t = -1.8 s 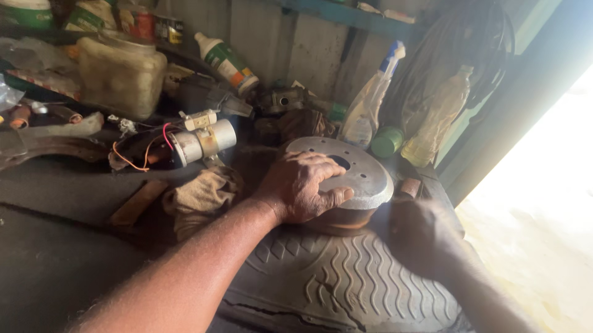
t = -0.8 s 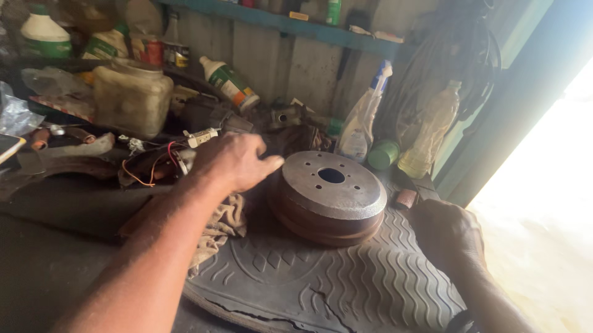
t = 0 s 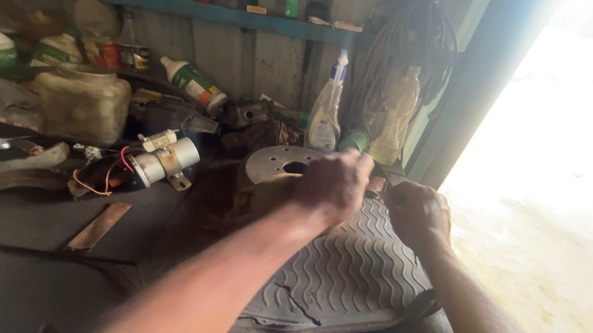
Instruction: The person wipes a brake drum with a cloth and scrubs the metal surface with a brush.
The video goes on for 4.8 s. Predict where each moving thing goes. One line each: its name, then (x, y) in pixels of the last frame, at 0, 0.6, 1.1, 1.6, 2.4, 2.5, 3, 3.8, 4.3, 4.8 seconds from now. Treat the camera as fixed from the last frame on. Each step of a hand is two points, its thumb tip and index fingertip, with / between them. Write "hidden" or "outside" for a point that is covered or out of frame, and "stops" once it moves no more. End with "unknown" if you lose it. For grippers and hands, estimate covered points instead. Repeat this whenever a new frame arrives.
round metal brake drum: (283, 176) (283, 176) (283, 176) (283, 176) (283, 176) (283, 176) (283, 176) (283, 176) (292, 183) (289, 188)
dirty tan cloth: (255, 202) (304, 193) (313, 189) (319, 186) (274, 213) (270, 213) (193, 254) (160, 222) (158, 199) (158, 199)
thin metal scraper blade: (381, 194) hidden hidden (399, 179) (392, 178) (390, 178) (350, 210) hidden hidden hidden
left hand: (364, 175)/(360, 172) (366, 217)/(388, 191) (356, 211)/(351, 213) (363, 220)/(353, 212) (286, 256)/(307, 230) (281, 253)/(301, 233) (199, 212)/(199, 216) (168, 168)/(169, 150) (288, 207)/(279, 178) (292, 217)/(281, 180)
right hand: (383, 192)/(390, 195) (403, 180)/(405, 182) (407, 181)/(406, 180) (409, 178)/(410, 180) (394, 189)/(392, 189) (389, 190)/(388, 192) (359, 209)/(359, 206) (364, 208)/(358, 204) (366, 198)/(361, 191) (356, 207)/(356, 215)

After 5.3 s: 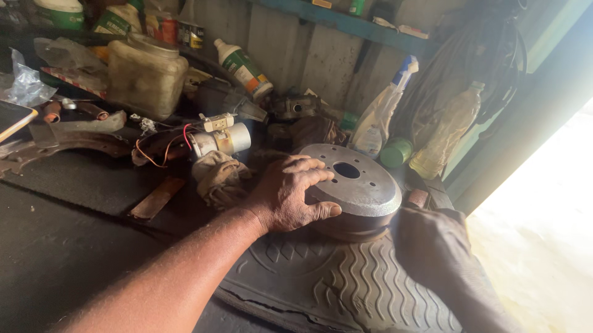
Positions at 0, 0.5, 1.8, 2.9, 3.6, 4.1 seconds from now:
round metal brake drum: (347, 189) (347, 188) (352, 187) (335, 184) stops
left hand: (338, 213)/(329, 175) (336, 211)/(329, 175) (352, 219)/(345, 172) (343, 221)/(341, 176) (336, 179)/(317, 162) (335, 181)/(317, 165)
right hand: (404, 221)/(406, 237) (404, 217)/(406, 224) (416, 229)/(397, 222) (413, 211)/(406, 209) (399, 201)/(391, 196) (396, 223)/(385, 219)

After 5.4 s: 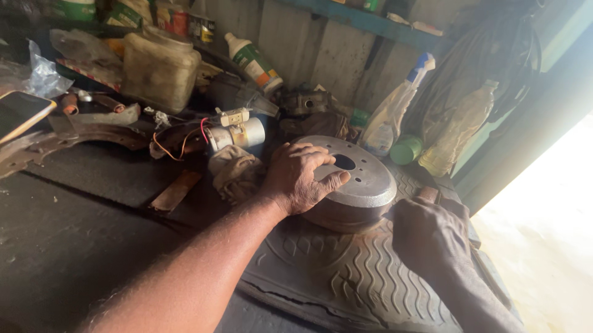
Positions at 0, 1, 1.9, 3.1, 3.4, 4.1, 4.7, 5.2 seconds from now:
thin metal scraper blade: hidden hidden hidden hidden (372, 222) (378, 224) (385, 217) hidden
right hand: (402, 216)/(396, 218) (402, 225)/(402, 233) (387, 217)/(374, 223) (389, 225)/(373, 223) (392, 229)/(381, 228) (399, 230)/(387, 231) (405, 225)/(394, 221) (407, 224)/(393, 219)

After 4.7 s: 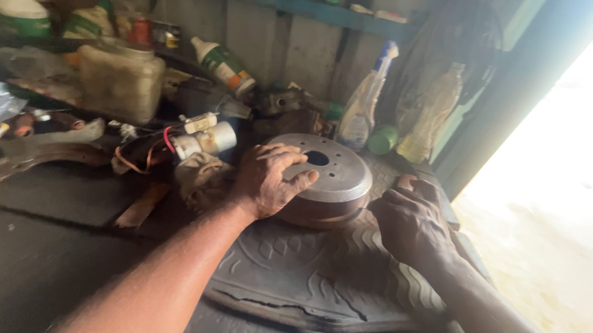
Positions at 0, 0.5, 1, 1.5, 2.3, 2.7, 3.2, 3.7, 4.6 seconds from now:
right hand: (384, 215)/(373, 212) (385, 214)/(372, 210) (388, 216)/(378, 210) (407, 212)/(399, 202) (386, 211)/(380, 211) (394, 214)/(384, 211) (389, 212)/(385, 214) (390, 215)/(382, 214) (388, 219)/(377, 214)

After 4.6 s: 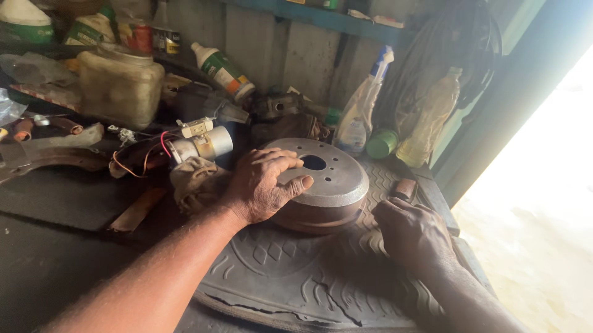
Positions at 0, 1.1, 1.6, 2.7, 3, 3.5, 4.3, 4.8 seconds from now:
left hand: (311, 182)/(297, 163) (308, 183)/(297, 165) (308, 183)/(297, 164) (324, 210)/(315, 171) (311, 179)/(296, 157) stops
right hand: (387, 220)/(376, 215) (390, 212)/(385, 213) (389, 209)/(385, 213) (389, 212)/(382, 212) (389, 211)/(380, 212) (387, 204)/(386, 198) (372, 211)/(371, 212) (370, 218)/(370, 220)

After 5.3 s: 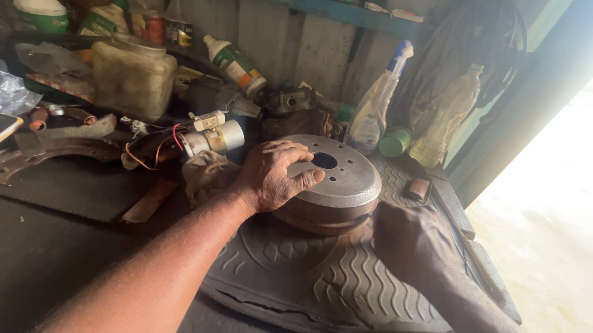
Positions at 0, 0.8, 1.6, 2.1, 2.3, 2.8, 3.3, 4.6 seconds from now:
dirty tan cloth: (208, 177) (208, 177) (221, 207) (302, 223) (322, 229) (382, 232) (373, 247) (271, 268)
thin metal scraper blade: hidden hidden (421, 221) hidden hidden hidden (451, 239) (451, 239)
left hand: (323, 177)/(307, 157) (320, 174)/(303, 150) (248, 166)/(255, 158) (347, 168)/(350, 160) (371, 187)/(375, 180) (342, 261)/(351, 241) (339, 263)/(346, 252) (327, 193)/(326, 177)
right hand: (380, 217)/(381, 229) (411, 197)/(405, 196) (418, 195)/(418, 194) (376, 214)/(375, 209) (365, 234)/(354, 195) (422, 207)/(422, 187) (385, 204)/(379, 194) (308, 258)/(285, 239)

